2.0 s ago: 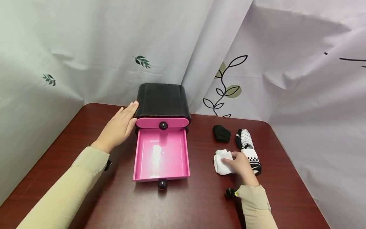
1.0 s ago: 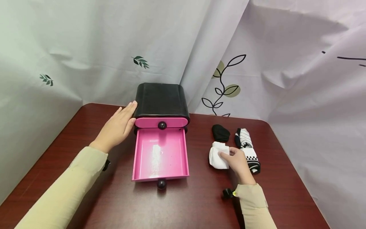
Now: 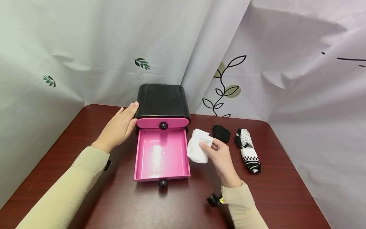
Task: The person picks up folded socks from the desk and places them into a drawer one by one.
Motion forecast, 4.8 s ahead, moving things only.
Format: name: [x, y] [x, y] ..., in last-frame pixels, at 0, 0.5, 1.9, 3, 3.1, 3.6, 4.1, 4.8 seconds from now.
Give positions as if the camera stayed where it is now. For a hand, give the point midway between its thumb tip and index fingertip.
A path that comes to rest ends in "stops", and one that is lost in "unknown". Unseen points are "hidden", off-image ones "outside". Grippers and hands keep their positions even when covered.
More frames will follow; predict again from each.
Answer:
folded white socks: [198, 146] [174, 146] [151, 161] stops
right hand: [199, 143] [173, 142] [152, 157] [178, 140] [184, 138] [205, 129] [220, 125] [221, 131]

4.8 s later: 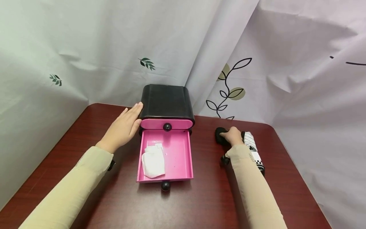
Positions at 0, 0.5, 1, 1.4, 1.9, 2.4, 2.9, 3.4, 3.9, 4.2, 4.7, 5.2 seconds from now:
folded black socks: [221, 136] [221, 137] [220, 139] [216, 140] [211, 141] [209, 140] [203, 142] [188, 150] [178, 154] [176, 156] [174, 160] [173, 161]
right hand: [224, 133] [221, 137] [220, 136] [216, 137] [212, 137] [210, 136] [205, 138] [189, 145] [179, 149] [176, 151] [175, 153] [177, 154]

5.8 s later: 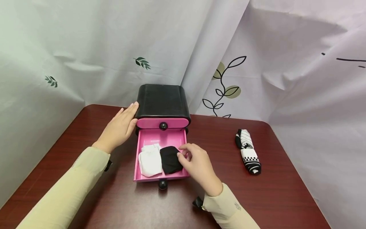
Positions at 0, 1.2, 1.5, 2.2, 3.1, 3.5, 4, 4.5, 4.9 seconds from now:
pink drawer with black knob: [162, 178] [162, 178] [162, 178] [162, 175] [162, 153] [163, 150] [163, 140] [162, 133] [162, 133]
right hand: [176, 154] [160, 198] [159, 194] [157, 188] [157, 164] [159, 159] [158, 148] [157, 140] [158, 140]

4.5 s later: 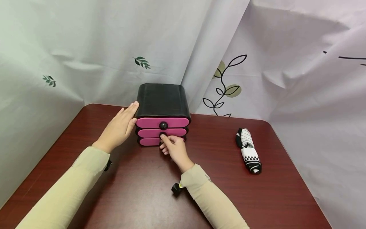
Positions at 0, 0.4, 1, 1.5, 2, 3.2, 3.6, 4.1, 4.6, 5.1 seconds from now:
pink drawer with black knob: [159, 142] [159, 142] [159, 142] [162, 142] [162, 142] [163, 160] [163, 170] [162, 183] [161, 187] [161, 187]
right hand: [157, 140] [158, 140] [163, 143] [160, 146] [158, 147] [160, 166] [160, 177] [158, 191] [158, 199] [173, 186]

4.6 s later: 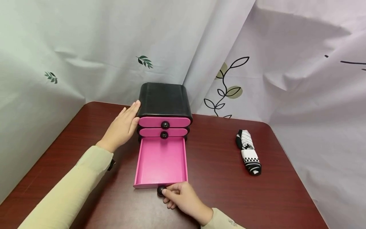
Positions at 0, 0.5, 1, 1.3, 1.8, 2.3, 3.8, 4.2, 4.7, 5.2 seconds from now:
black and white checkered socks: [251, 161] [251, 161] [251, 161] [251, 161] [251, 161] [251, 161] [237, 157] [228, 154] [215, 154] [193, 156]
right hand: [158, 197] [174, 185] [210, 150] [227, 144] [251, 147] [251, 157] [239, 152] [231, 149] [216, 149] [193, 150]

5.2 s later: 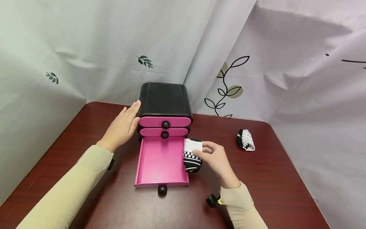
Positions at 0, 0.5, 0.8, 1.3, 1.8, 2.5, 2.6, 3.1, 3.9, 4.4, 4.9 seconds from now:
black and white checkered socks: [193, 156] [171, 158] [160, 161] [151, 167] stops
right hand: [193, 149] [171, 152] [160, 156] [152, 159] [151, 158] [173, 146] [179, 143] [213, 135] [249, 132] [248, 134] [244, 140]

